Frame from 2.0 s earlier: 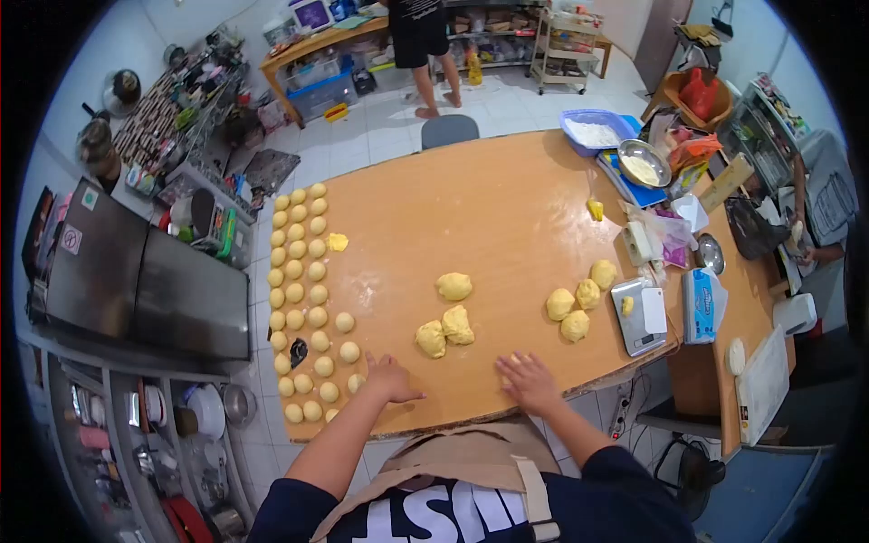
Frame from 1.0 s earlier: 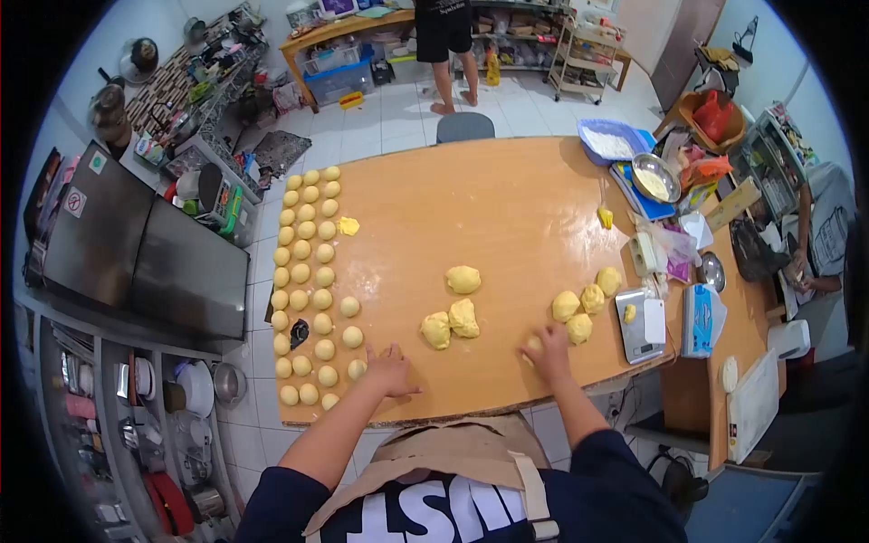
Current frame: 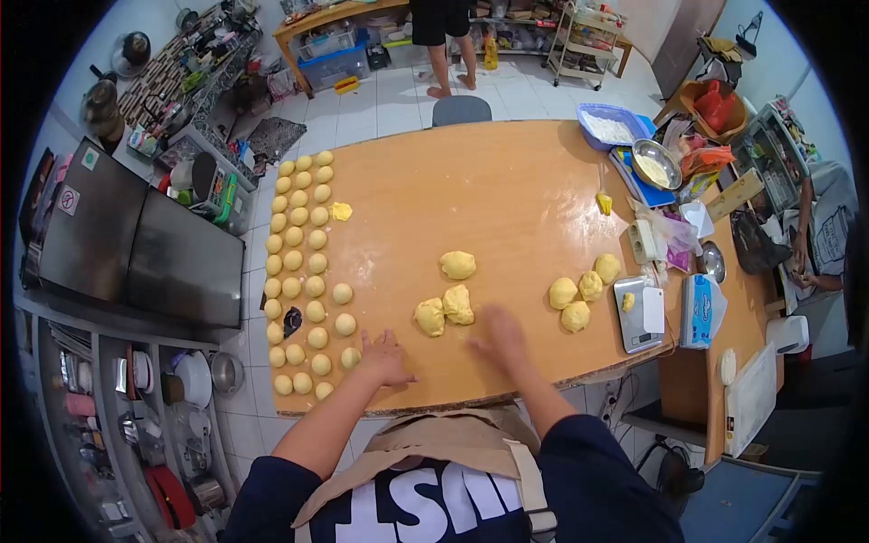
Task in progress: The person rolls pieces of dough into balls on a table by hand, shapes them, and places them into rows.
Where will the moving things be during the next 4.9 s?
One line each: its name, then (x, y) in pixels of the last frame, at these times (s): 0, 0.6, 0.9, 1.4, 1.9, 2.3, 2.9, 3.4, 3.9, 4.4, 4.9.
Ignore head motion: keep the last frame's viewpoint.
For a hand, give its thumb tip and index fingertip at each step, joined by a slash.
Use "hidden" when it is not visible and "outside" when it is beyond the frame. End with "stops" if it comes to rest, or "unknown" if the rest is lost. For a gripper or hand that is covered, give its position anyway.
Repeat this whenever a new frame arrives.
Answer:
small yellow dough ball: (500, 335) (519, 353) (499, 364) (516, 355) (523, 334) (518, 330) (501, 356) (520, 346) (515, 347) (503, 327) (497, 358)
right hand: (480, 339)/(486, 317) (508, 370)/(508, 354) (480, 365)/(483, 349) (503, 372)/(504, 358) (512, 340)/(512, 328) (505, 333)/(513, 325) (486, 357)/(495, 348) (506, 355)/(518, 335) (550, 317)/(547, 309) (491, 340)/(493, 329) (487, 370)/(484, 358)

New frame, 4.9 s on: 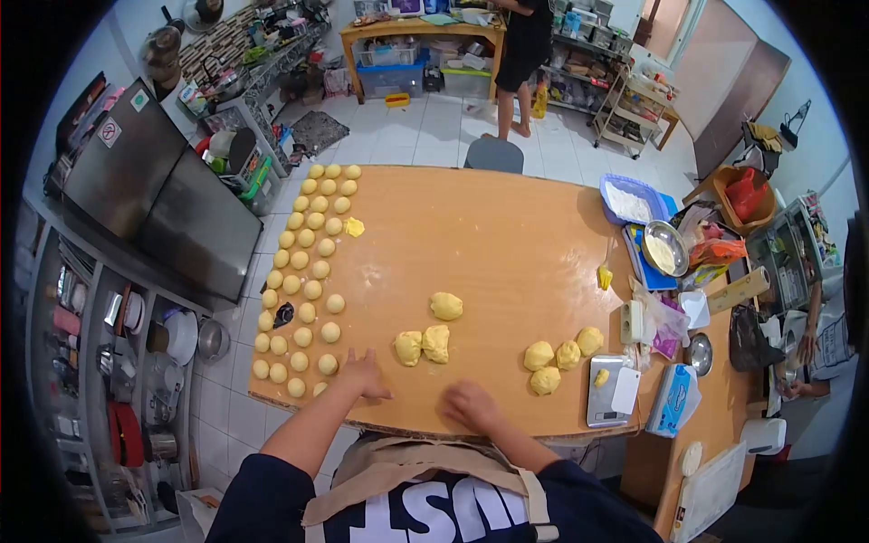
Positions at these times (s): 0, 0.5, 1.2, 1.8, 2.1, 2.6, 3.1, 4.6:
small yellow dough ball: (460, 400) (482, 398) (472, 375) (491, 376) (485, 371) (495, 356) (472, 346) (484, 380)
right hand: (449, 409)/(448, 397) (469, 403)/(474, 391) (456, 378)/(466, 363) (475, 389)/(491, 368) (481, 372)/(496, 355) (483, 350)/(490, 342) (464, 346)/(472, 338) (475, 391)/(495, 365)

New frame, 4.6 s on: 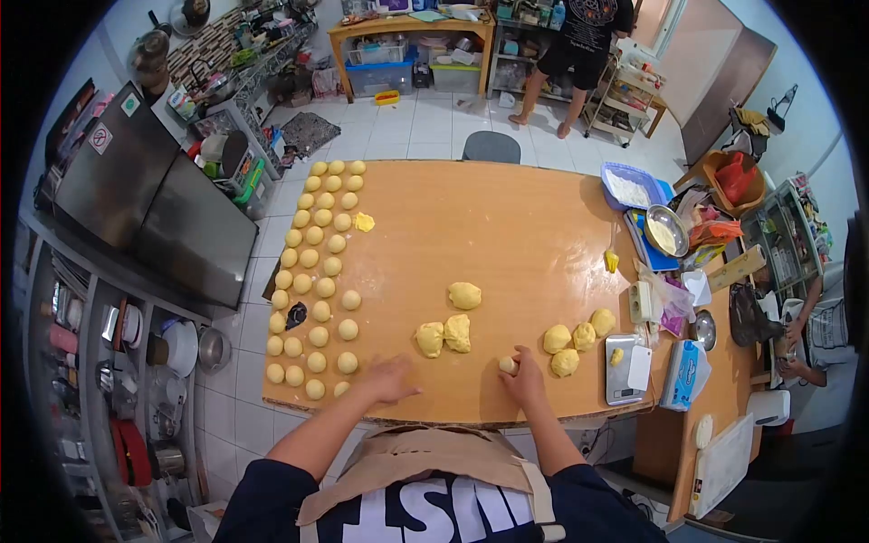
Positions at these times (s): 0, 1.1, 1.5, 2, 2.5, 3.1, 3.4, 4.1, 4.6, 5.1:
small yellow dough ball: (508, 365) (424, 383) (420, 367) (428, 378) (435, 366) (431, 373) (393, 338) (353, 272) stops
left hand: (421, 392)/(410, 356) (406, 380)/(435, 342) (387, 337)/(447, 335) (412, 351)/(442, 322) (423, 366)/(437, 334) (420, 366)/(435, 350) (382, 329)/(387, 325) (355, 285)/(352, 257) (381, 328)/(375, 291) (402, 403)/(400, 364)
right hand: (499, 377)/(517, 350) (445, 389)/(443, 376) (444, 382)/(427, 362) (456, 398)/(437, 384) (459, 384)/(456, 363) (451, 383)/(440, 366) (472, 353)/(483, 318) (512, 376)/(523, 359) (459, 352)/(458, 319) (481, 336)/(479, 330)

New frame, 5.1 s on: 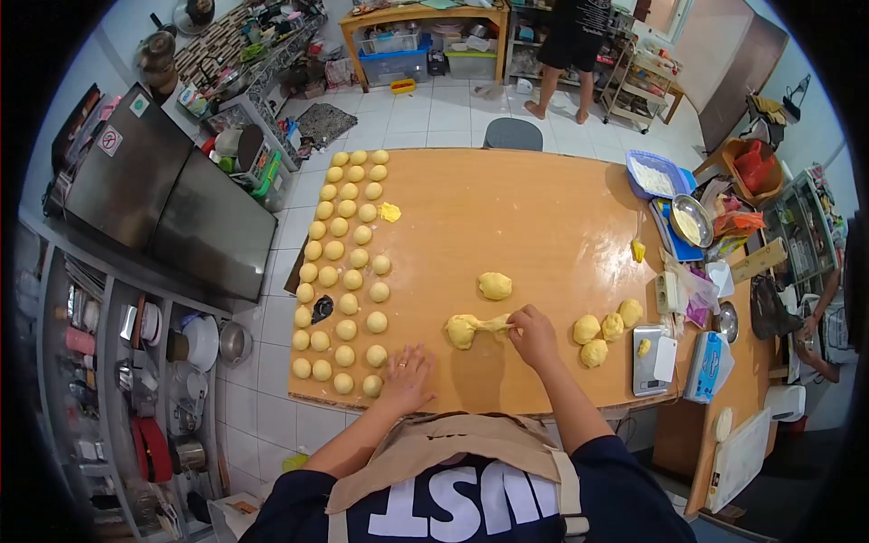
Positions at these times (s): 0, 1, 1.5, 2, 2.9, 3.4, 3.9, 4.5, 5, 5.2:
yellow dough piece: (500, 324) (531, 387) (533, 371) (537, 362) (540, 354) (539, 338) (525, 341) (529, 375) (539, 365) (509, 355)
right hand: (513, 327)/(511, 322) (513, 402)/(507, 375) (522, 391)/(520, 377) (536, 372)/(541, 358) (529, 360)/(546, 336) (525, 334)/(537, 319) (508, 340)/(517, 322) (513, 384)/(518, 367) (527, 373)/(533, 370) (499, 356)/(506, 350)

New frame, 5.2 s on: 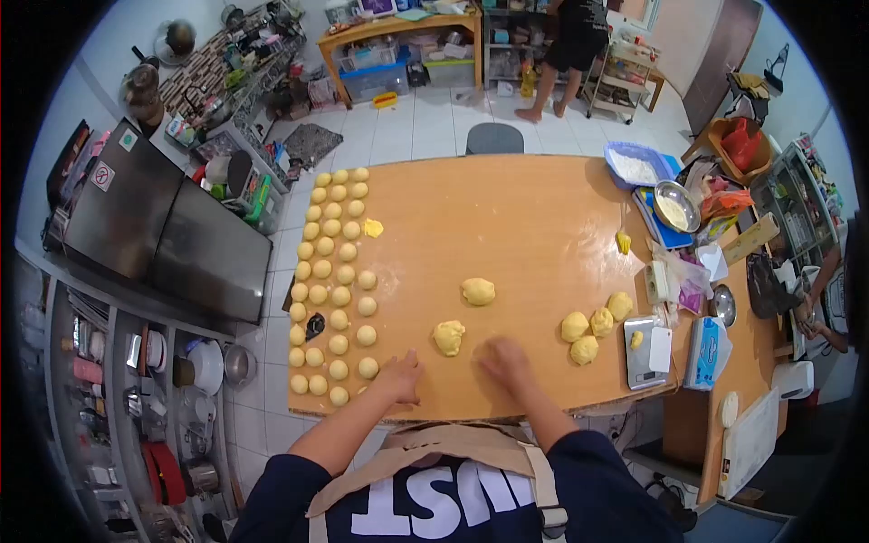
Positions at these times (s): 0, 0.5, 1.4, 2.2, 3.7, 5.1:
yellow dough piece: (496, 358) (511, 366) (518, 364) (518, 364) (518, 380) (516, 386)
left hand: (417, 405)/(419, 364) (416, 408)/(419, 363) (399, 275)/(378, 251) (462, 291)/(455, 258) (425, 405)/(421, 369) (425, 414)/(423, 373)
right hand: (486, 360)/(492, 354) (489, 369)/(498, 345) (524, 339)/(531, 326) (523, 336)/(530, 324) (506, 389)/(504, 375) (502, 394)/(504, 380)

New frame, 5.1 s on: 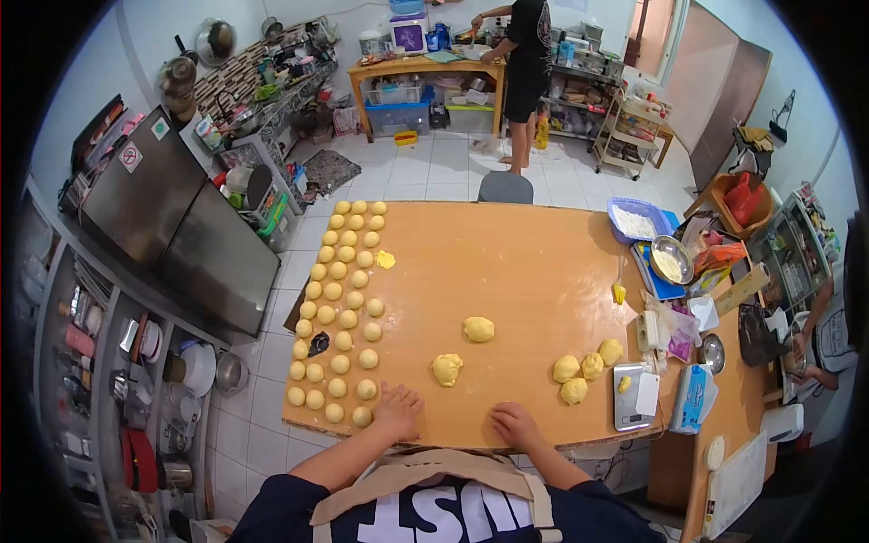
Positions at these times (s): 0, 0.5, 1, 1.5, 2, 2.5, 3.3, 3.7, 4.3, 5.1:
yellow dough piece: (506, 419) (512, 418) (513, 406) (515, 401) (510, 397) (509, 393) (517, 413) (506, 418) (519, 413) (496, 415)
right hand: (493, 425)/(496, 413) (499, 418)/(502, 408) (502, 411)/(507, 401) (505, 400)/(511, 393) (498, 403)/(508, 387) (493, 402)/(509, 380) (508, 419)/(510, 407) (492, 425)/(495, 412) (506, 415)/(510, 407) (481, 416)/(486, 407)

